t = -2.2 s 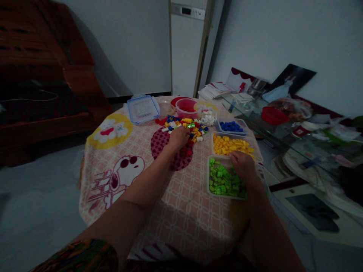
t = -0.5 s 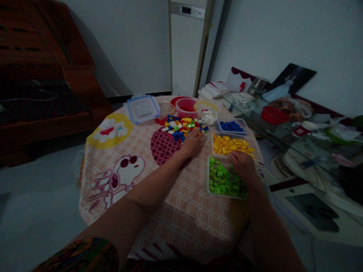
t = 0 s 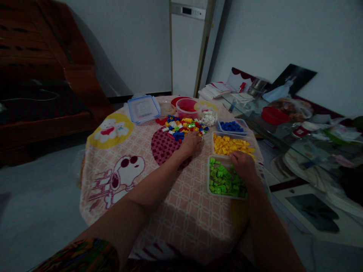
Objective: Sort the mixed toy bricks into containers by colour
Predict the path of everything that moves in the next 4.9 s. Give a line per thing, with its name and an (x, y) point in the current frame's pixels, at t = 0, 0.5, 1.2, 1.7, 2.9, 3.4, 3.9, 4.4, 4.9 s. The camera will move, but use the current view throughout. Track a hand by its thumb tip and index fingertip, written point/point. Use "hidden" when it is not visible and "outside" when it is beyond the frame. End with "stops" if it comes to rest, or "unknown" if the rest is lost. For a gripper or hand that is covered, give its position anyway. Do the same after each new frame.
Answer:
left hand: (200, 143)/(201, 144) (212, 147)/(217, 139) (200, 141)/(201, 135) (200, 142)/(200, 136) (218, 150)/(222, 143) (200, 143)/(202, 134) (198, 146)/(201, 141) (199, 146)/(201, 142) (214, 147)/(218, 140)
right hand: (231, 155)/(230, 161) (231, 155)/(230, 160) (231, 155)/(230, 161) (231, 153)/(227, 154) (235, 152)/(231, 151) (232, 154)/(230, 158) stops

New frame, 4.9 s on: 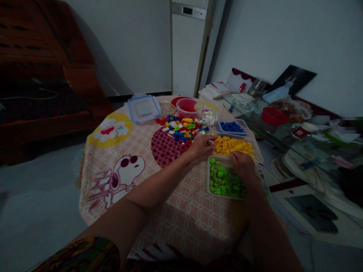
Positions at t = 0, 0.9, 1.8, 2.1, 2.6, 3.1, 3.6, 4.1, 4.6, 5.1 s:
left hand: (214, 148)/(218, 140) (200, 145)/(203, 140) (205, 141)/(209, 136) (195, 142)/(195, 141) (200, 141)/(203, 139) (208, 142)/(215, 137) (204, 149)/(209, 147) (204, 144)/(208, 142) (216, 150)/(219, 149) (187, 136)/(189, 136)

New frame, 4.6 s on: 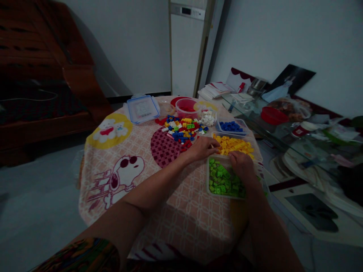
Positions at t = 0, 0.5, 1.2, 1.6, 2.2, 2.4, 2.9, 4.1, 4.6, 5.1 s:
flat yellow rectangular brick: hidden hidden (194, 132) (219, 155) (217, 171) (217, 171) (217, 171) (217, 171) (220, 163) (224, 156)
left hand: (215, 150)/(219, 148) (186, 136)/(188, 136) (190, 135)/(192, 133) (214, 153)/(218, 152) (200, 141)/(203, 141) (191, 138)/(194, 139) (191, 140)/(193, 140) (219, 159)/(222, 159) (216, 169)/(219, 167) (222, 159)/(224, 155)

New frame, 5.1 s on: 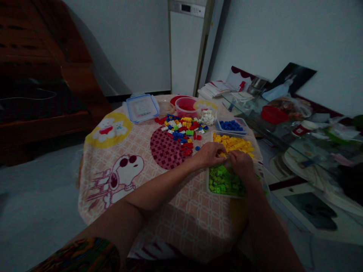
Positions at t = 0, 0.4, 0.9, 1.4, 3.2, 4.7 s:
clear container of green bricks: (227, 178) (227, 178) (227, 178) (227, 178) (233, 177) (246, 181)
left hand: (222, 158)/(224, 154) (217, 147)/(222, 137) (189, 141)/(192, 141) (191, 141)/(192, 141) unknown
right hand: (230, 154)/(228, 158) (230, 154)/(228, 158) (230, 154)/(229, 159) (230, 154)/(229, 160) (236, 159)/(230, 158) (197, 141)/(194, 137)

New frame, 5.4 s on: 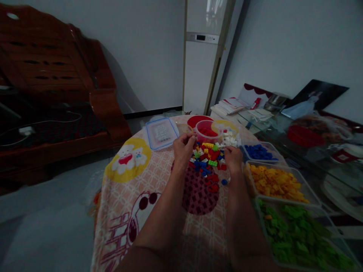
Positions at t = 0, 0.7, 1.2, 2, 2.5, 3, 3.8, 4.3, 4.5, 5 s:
left hand: (193, 139)/(196, 138) (193, 145)/(195, 143) (188, 146)/(191, 144) stops
right hand: (225, 150)/(221, 150) (225, 153)/(220, 153) (219, 165)/(218, 163) (227, 156)/(224, 154) (222, 161)/(218, 159) (224, 158)/(220, 155) (246, 150)/(253, 142) (217, 156)/(215, 156) (217, 159)/(214, 158) (224, 150)/(222, 148)

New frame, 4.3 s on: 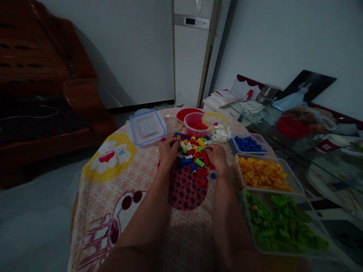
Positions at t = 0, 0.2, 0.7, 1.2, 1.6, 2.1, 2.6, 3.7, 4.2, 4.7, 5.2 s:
small blue brick: hidden hidden (214, 143) (235, 140) hidden hidden hidden hidden hidden hidden hidden
left hand: (177, 143)/(180, 141) (177, 143)/(180, 141) (177, 143)/(180, 141) (177, 143)/(180, 141) (177, 143)/(181, 140) (177, 143)/(181, 141) (178, 143)/(181, 141) (178, 143)/(181, 141) (211, 166)/(213, 167) (212, 169)/(213, 170) (202, 148)/(203, 152)
right hand: (207, 150)/(205, 150) (207, 153)/(204, 152) (213, 144)/(212, 141) (229, 141)/(229, 134) (198, 152)/(195, 148) (206, 147)/(205, 144) (204, 153)/(200, 149) (207, 151)/(207, 153) (226, 139)/(222, 139) (223, 140)/(219, 141) (204, 149)/(202, 150)

